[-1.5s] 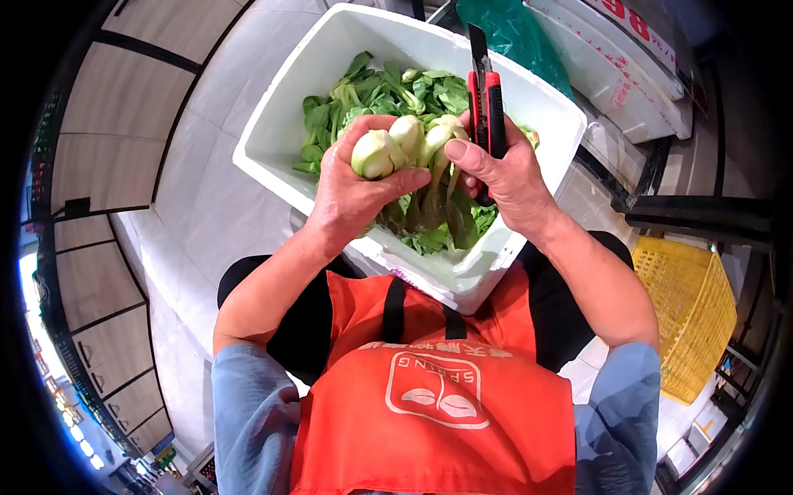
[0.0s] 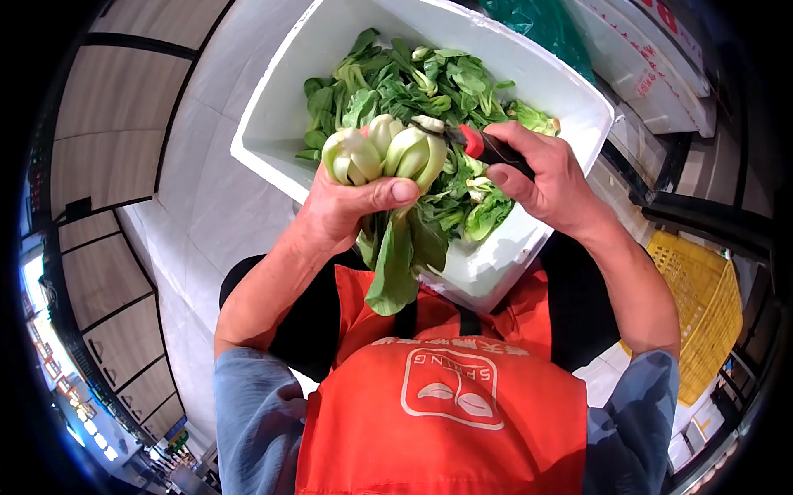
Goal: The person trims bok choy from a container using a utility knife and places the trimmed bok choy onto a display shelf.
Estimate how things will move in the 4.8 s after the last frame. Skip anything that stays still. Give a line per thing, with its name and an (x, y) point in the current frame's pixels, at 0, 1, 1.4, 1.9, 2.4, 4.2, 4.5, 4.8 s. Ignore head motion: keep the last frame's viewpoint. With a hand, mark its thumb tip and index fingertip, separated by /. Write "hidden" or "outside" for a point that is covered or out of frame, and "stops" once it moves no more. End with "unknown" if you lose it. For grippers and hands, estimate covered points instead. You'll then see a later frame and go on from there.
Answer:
red and black utility knife: (481, 145) (472, 184) stops
bunch of bok choy: (392, 179) (346, 184) (355, 237) (373, 283) hidden hidden hidden hidden
left hand: (415, 198)/(409, 140) (378, 214)/(356, 152) (406, 277)/(418, 225) (415, 352)/(480, 276) (381, 409)/(173, 431) (360, 181)/(336, 151) (354, 191)/(339, 168) (314, 149)/(307, 141)
right hand: (487, 177)/(489, 147) (439, 122)/(432, 155) (397, 238)/(382, 233) (421, 326)/(406, 295) unknown

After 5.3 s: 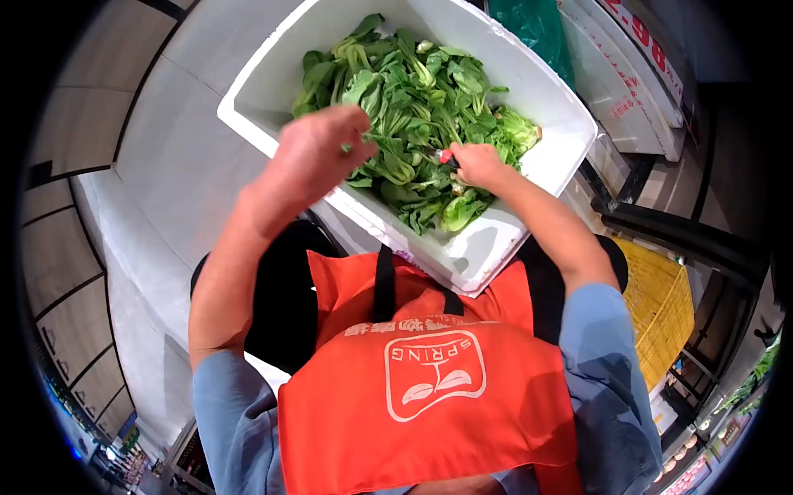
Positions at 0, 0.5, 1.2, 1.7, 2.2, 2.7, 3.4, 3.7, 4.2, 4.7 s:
red and black utility knife: (451, 158) (580, 159) (558, 146) (496, 176) (499, 164) (499, 171) (575, 148) (574, 147) (541, 139) (531, 161)
bunch of bok choy: hidden (437, 172) (457, 163) (438, 160) (441, 173) (457, 216) (477, 178) (485, 179) (480, 173) (468, 158)
left hand: (366, 150)/(362, 133) (406, 184)/(417, 176) (468, 172)/(461, 129) (475, 181)/(452, 142) (471, 177)/(448, 167) (475, 224)/(463, 173) (469, 179)/(480, 166) (476, 182)/(485, 169) (509, 142)/(490, 128) (489, 171)/(476, 134)
right hand: (461, 171)/(460, 153) (594, 133)/(560, 125) (565, 165)/(541, 133) (498, 205)/(498, 155) (499, 190)/(493, 149) (493, 169)/(489, 171) (557, 146)/(549, 140) (559, 152)/(553, 146) (516, 161)/(521, 148) (522, 148)/(504, 162)

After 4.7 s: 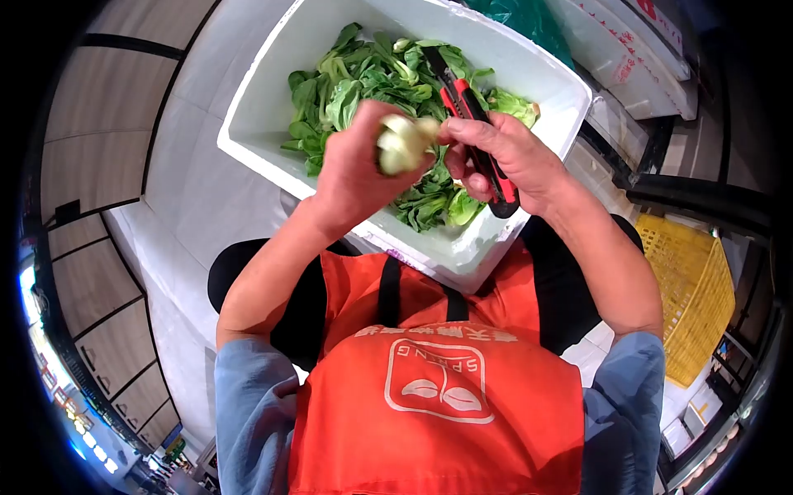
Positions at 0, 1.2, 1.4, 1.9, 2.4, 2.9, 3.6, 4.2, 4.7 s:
red and black utility knife: (472, 134) (462, 124) (490, 115) (474, 97) (479, 98) (456, 103) (458, 97) (443, 127) (452, 153)
bunch of bok choy: (401, 146) (334, 132) (251, 121) (355, 155) (355, 137) (375, 126) (372, 132) (367, 147) (379, 181)
left hand: (430, 155)/(403, 120) (362, 128)/(340, 89) (281, 105)/(260, 79) (357, 161)/(373, 158) (360, 135)/(372, 115) (396, 149)/(361, 95) (400, 157)/(376, 94) (391, 163)/(373, 106) (400, 195)/(390, 142)
right hand: (451, 122)/(447, 142) (458, 126)/(468, 151) (481, 87)/(473, 121) (476, 97)/(477, 132) (482, 102)/(485, 133) (431, 151)/(431, 105) (451, 128)/(447, 91) (442, 143)/(444, 117) (453, 156)/(453, 162)

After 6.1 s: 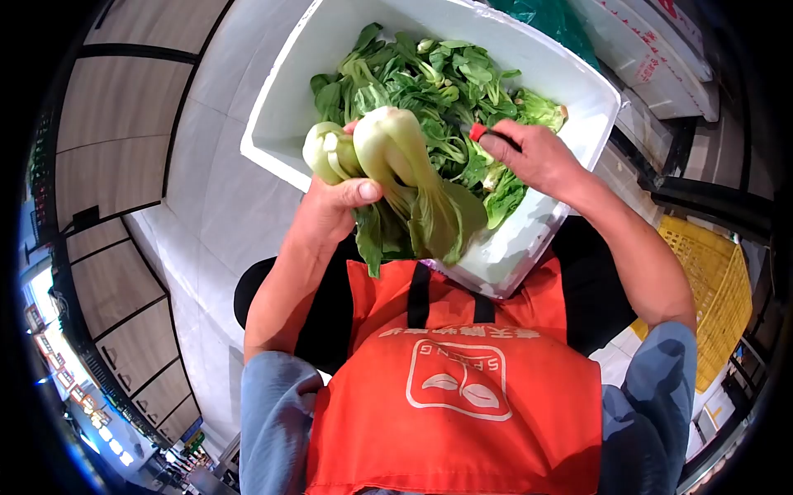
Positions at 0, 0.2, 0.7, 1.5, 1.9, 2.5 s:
red and black utility knife: (489, 136) (486, 169) (456, 210) hidden hidden hidden
bunch of bok choy: (396, 179) (399, 184) (375, 209) (406, 273) (491, 129) (416, 164)
left hand: (378, 186)/(380, 125) (361, 170)/(385, 134) (343, 170)/(375, 150) (383, 189)/(427, 167) (364, 170)/(457, 232) (451, 270)/(466, 195)
right hand: (484, 150)/(498, 148) (492, 184)/(499, 169) (451, 163)/(399, 117) (428, 229)/(357, 242) (456, 194)/(446, 151) (388, 205)/(402, 145)

